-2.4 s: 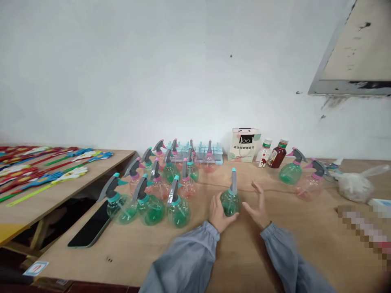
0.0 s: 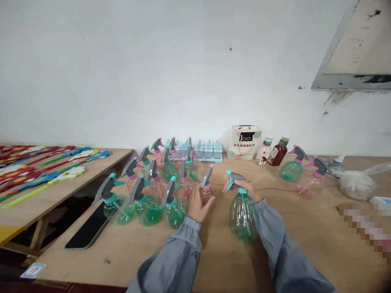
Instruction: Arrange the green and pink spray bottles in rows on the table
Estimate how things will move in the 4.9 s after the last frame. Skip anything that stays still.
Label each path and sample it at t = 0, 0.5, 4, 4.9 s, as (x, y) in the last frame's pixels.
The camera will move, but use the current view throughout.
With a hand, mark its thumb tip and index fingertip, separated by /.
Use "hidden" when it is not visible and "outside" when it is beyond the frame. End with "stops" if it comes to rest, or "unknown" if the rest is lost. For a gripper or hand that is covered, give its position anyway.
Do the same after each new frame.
green spray bottle with teal collar: (243, 212) (241, 215) (338, 203) (338, 203)
pink spray bottle: (205, 192) hidden (214, 195) (232, 211)
right hand: (234, 181)/(228, 185) (230, 185)/(225, 190) (272, 199)/(278, 191) (229, 183)/(220, 185)

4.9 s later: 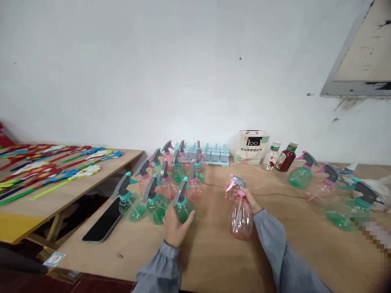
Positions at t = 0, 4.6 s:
pink spray bottle: (241, 214) (368, 236)
green spray bottle with teal collar: (183, 208) (214, 205)
left hand: (190, 210)/(176, 198) (216, 209)/(210, 192)
right hand: (238, 186)/(228, 187) (283, 211)/(292, 198)

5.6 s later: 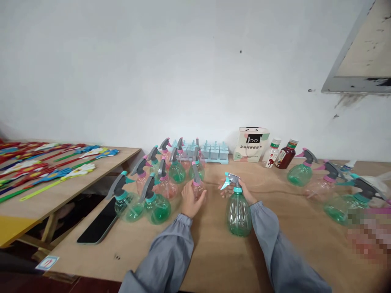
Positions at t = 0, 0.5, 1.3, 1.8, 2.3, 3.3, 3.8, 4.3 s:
green spray bottle with teal collar: (238, 211) (236, 211) (238, 212) (238, 211) (236, 203) (271, 176) (281, 169) (280, 169)
pink spray bottle: (197, 186) (197, 187) (197, 187) (197, 186) (197, 187) (199, 188) (198, 188) (211, 197)
left hand: (203, 189)/(194, 179) (204, 191)/(195, 180) (203, 191)/(195, 180) (204, 191)/(195, 180) (203, 191)/(195, 180) (204, 192)/(197, 181) (204, 193)/(196, 181) (218, 200)/(207, 187)
right hand: (236, 179)/(221, 182) (233, 179)/(223, 185) (235, 179)/(227, 184) (235, 177)/(227, 183) (239, 173)/(231, 176) unknown

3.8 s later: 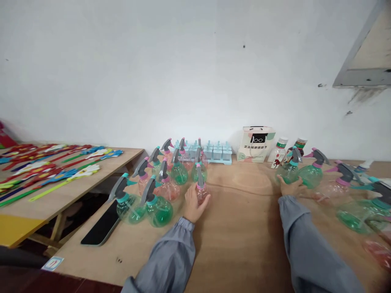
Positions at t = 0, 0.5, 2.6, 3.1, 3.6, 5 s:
pink spray bottle: (201, 190) (214, 200) hidden (240, 216) hidden (269, 201)
green spray bottle with teal collar: (199, 171) (199, 171) (206, 187) stops
left hand: (207, 195)/(199, 183) (221, 204)/(211, 190) (211, 195)/(199, 180) stops

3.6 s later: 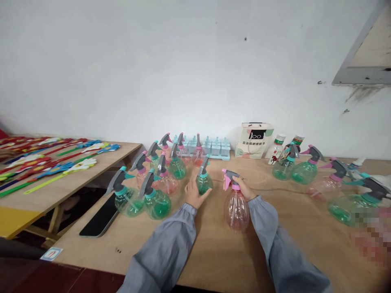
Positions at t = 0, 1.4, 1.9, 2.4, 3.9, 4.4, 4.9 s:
pink spray bottle: hidden (265, 194) hidden hidden (303, 181) stops
green spray bottle with teal collar: (203, 181) (203, 182) (204, 181) (204, 181) (227, 204) (241, 204) (238, 208)
pink spray bottle: (199, 154) (199, 154) (199, 154) (199, 154) (200, 152) (202, 184) (193, 188)
left hand: (209, 189)/(197, 174) (209, 189)/(197, 174) (208, 189)/(197, 174) (209, 189)/(197, 174) (205, 154)/(194, 148) (209, 190)/(198, 178) (202, 194)/(194, 181)

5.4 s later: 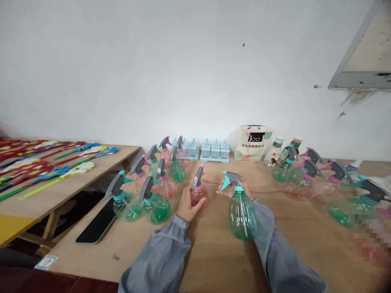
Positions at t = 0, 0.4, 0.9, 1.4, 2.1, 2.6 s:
green spray bottle with teal collar: (243, 212) (242, 208) (245, 212) (244, 211) (256, 202) (330, 214)
right hand: (238, 180)/(225, 181) (241, 179)/(230, 180) (242, 183)/(229, 182) (241, 179)/(229, 179) (266, 182)/(264, 177) (339, 197)/(358, 203)

